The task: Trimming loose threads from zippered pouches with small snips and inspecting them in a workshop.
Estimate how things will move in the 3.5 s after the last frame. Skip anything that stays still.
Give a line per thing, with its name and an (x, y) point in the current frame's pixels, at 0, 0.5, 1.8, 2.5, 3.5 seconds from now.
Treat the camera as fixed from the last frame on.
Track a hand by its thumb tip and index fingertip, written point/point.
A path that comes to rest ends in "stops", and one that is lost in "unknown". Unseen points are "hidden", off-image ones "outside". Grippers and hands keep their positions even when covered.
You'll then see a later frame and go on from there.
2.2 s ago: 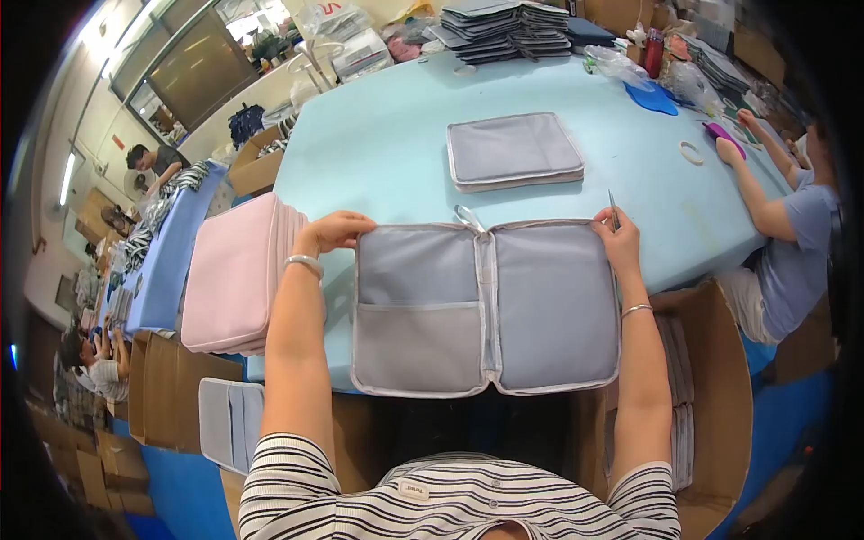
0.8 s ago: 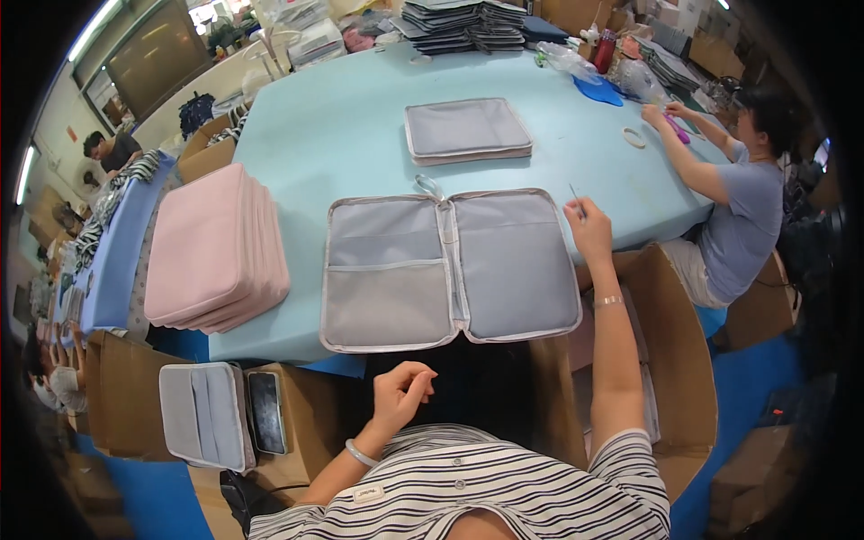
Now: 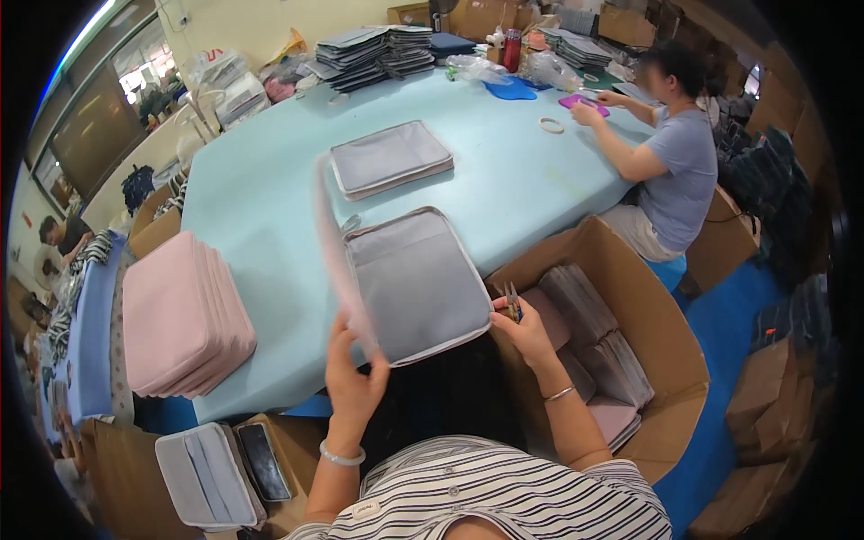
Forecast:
pink zippered pouch with gray lining: (398, 281) (410, 287) (432, 274) (433, 270) (417, 270)
small thread snips: (513, 302) (507, 313) (505, 347) (514, 344) (516, 319)
left hand: (377, 351)/(356, 331) (368, 344)/(354, 327) (464, 319)/(458, 313) (463, 320)/(458, 312) (389, 340)/(389, 323)
right hand: (493, 314)/(495, 305) (483, 329)/(487, 302) (479, 348)/(496, 347) (499, 338)/(512, 340) (496, 311)/(506, 314)

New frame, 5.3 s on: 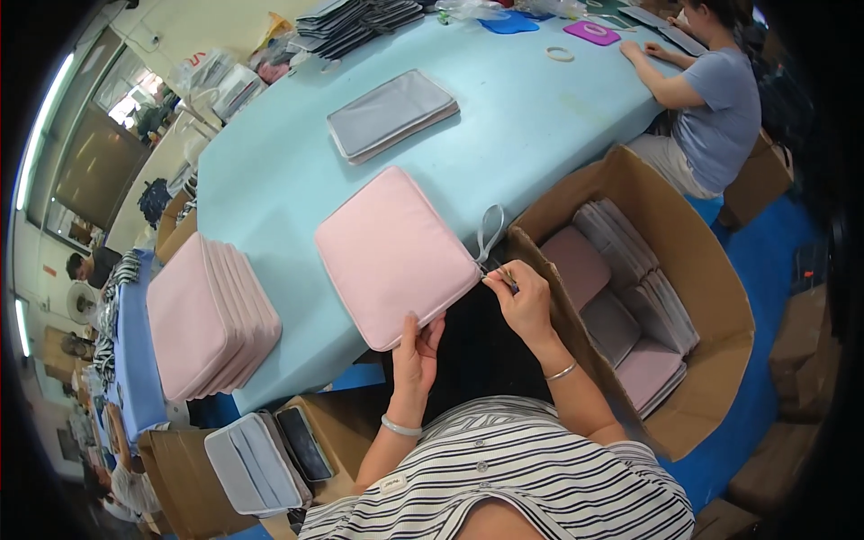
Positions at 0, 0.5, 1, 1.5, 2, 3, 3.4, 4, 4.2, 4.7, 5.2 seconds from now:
pink zippered pouch with gray lining: (397, 256) (393, 262) (389, 261) (380, 259) (377, 259) (374, 263) (366, 261) stops
small thread snips: (508, 278) (503, 273) (493, 284) (492, 291) (480, 300) (462, 317) (475, 295) (448, 316) (440, 320) (428, 325) (426, 327)
left hand: (405, 317)/(411, 303) (406, 329)/(406, 313) (405, 332)/(405, 315) (364, 320)/(377, 311) (425, 310)/(432, 301) (416, 318)/(422, 308) (393, 320)/(404, 319) (407, 326)/(399, 320) (404, 327)/(399, 324) (400, 330)/(395, 331) (394, 328)/(396, 329)
right hand: (489, 276)/(503, 275) (481, 283)/(480, 281) (464, 308)/(464, 284) (464, 313)/(465, 298) (479, 305)/(477, 305) (459, 322)/(455, 324) (468, 304)/(459, 303) (454, 329)/(451, 302) (446, 330)/(442, 305) (437, 335)/(433, 310) (434, 337)/(432, 312)

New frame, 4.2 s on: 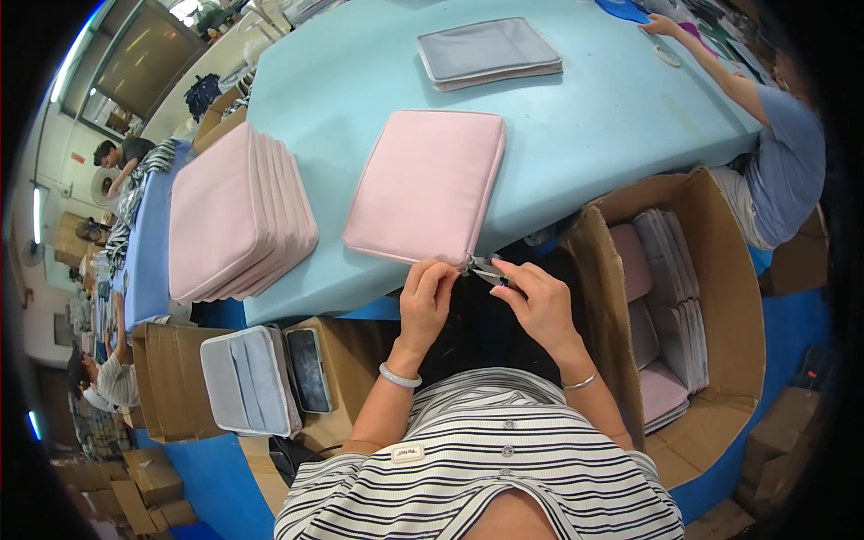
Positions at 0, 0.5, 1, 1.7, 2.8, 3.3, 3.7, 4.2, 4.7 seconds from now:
pink zippered pouch with gray lining: (428, 188) (427, 188) (426, 189) (424, 188) (452, 193) (465, 187) stops
small thread snips: (494, 275) (480, 278) (478, 278) (475, 277) (557, 217) (578, 232) (489, 288) stops
left hand: (453, 272)/(449, 268) (446, 274)/(440, 273) (442, 270)/(442, 271) (445, 271)/(445, 271) (437, 271)/(442, 265) (435, 271)/(451, 264) (452, 272)/(460, 264) stops
right hand: (497, 288)/(500, 261) (486, 290)/(489, 263) (483, 291)/(488, 265) (484, 290)/(490, 268) (533, 226)/(534, 209) (566, 230)/(566, 209) (489, 298)/(485, 298) stops

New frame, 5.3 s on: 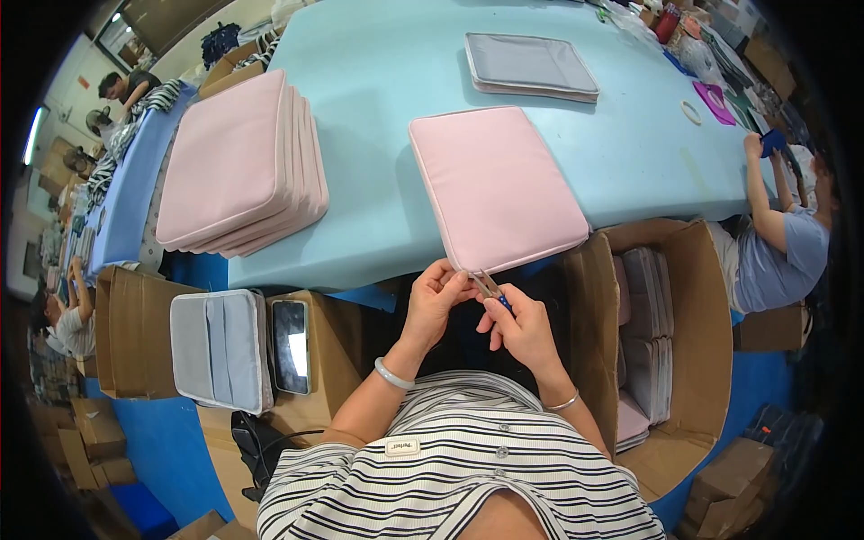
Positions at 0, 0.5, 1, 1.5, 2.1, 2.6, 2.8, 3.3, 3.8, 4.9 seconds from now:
small thread snips: (491, 289) (496, 284) (482, 286) (480, 285) (492, 282) (493, 285) (489, 282) (473, 279) (467, 278) (571, 241)
left hand: (461, 270)/(468, 263) (452, 266)/(461, 260) (449, 265)/(457, 259) (449, 266)/(457, 259) (440, 260)/(445, 253) (445, 267)/(441, 254) (445, 264)/(442, 258) (439, 263)/(437, 263) (440, 264)/(437, 265) (436, 267)/(447, 262)
right hand: (490, 300)/(482, 301) (492, 291)/(488, 293) (479, 293)/(478, 298) (478, 292)/(477, 297) (485, 289)/(485, 286) (484, 295)/(497, 277) (482, 292)/(498, 276) (470, 289)/(485, 277) (470, 288)/(481, 280) (563, 243)/(559, 239)

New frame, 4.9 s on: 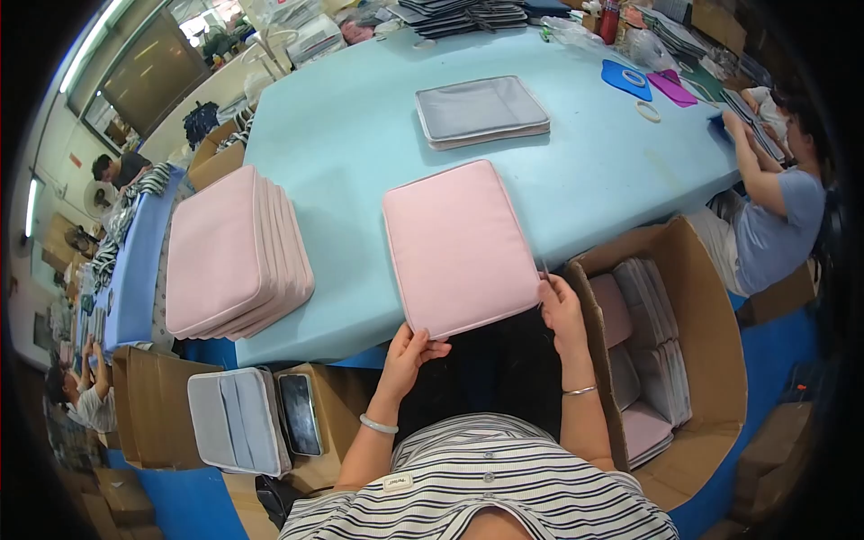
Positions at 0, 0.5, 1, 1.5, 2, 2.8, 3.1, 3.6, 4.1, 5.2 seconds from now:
pink zippered pouch with gray lining: (460, 248) (518, 183) (453, 231) (453, 231) (455, 231) (451, 222) (445, 220) stops
small thread snips: (547, 277) (599, 257) (553, 279) (585, 273) (546, 304) (451, 261) (414, 269) (401, 273) (395, 274) (406, 264)
left hand: (421, 327)/(432, 320) (434, 330)/(443, 320) (437, 333)/(443, 325) (396, 306)/(397, 299) (384, 286)/(368, 273) (396, 279)/(377, 263) stops
right hand: (538, 281)/(536, 276) (560, 258)/(576, 234) (548, 276)/(547, 261) (569, 258)/(573, 255) (531, 314)/(534, 299) (449, 276)/(440, 248) (430, 273)/(417, 255) (423, 265)/(412, 258) (417, 265)/(418, 266) (427, 260)/(415, 252)

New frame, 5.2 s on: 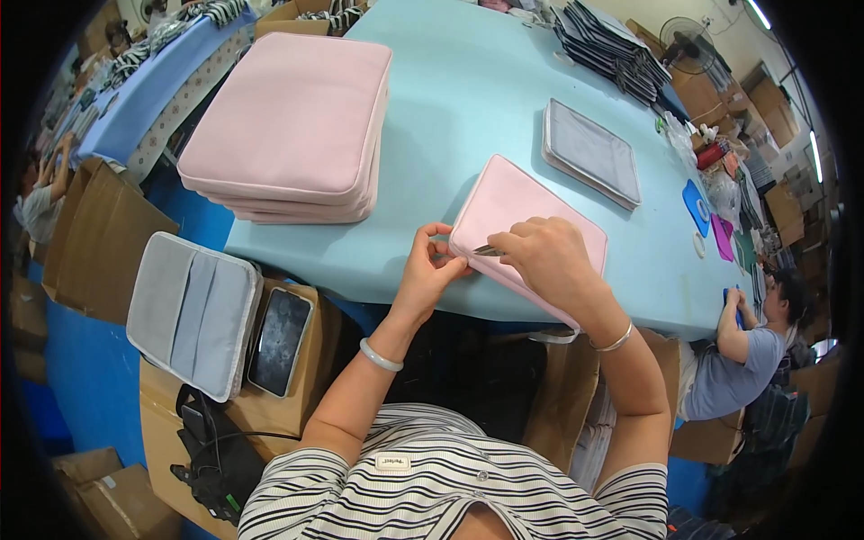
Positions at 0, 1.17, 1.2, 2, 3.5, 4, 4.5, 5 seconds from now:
pink zippered pouch with gray lining: (528, 224) (528, 227) (528, 227) (529, 240) (517, 259) (516, 261) (494, 144) (496, 249)
small thread snips: (489, 250) (507, 264) (514, 269) (552, 354) (568, 330) (565, 324) (584, 334) (567, 326)
left hand: (465, 257)/(451, 229) (465, 258)/(452, 229) (465, 258)/(451, 229) (453, 246)/(442, 224) (474, 352)/(466, 315) (469, 317)/(467, 300) (442, 270)/(452, 248) (398, 297)/(408, 278)
right hand: (510, 258)/(505, 245) (517, 277)/(515, 260) (520, 282)/(519, 262) (539, 355)/(552, 338) (554, 319)/(572, 300) (550, 317)/(570, 295) (577, 326)/(580, 311) (562, 323)/(556, 310)

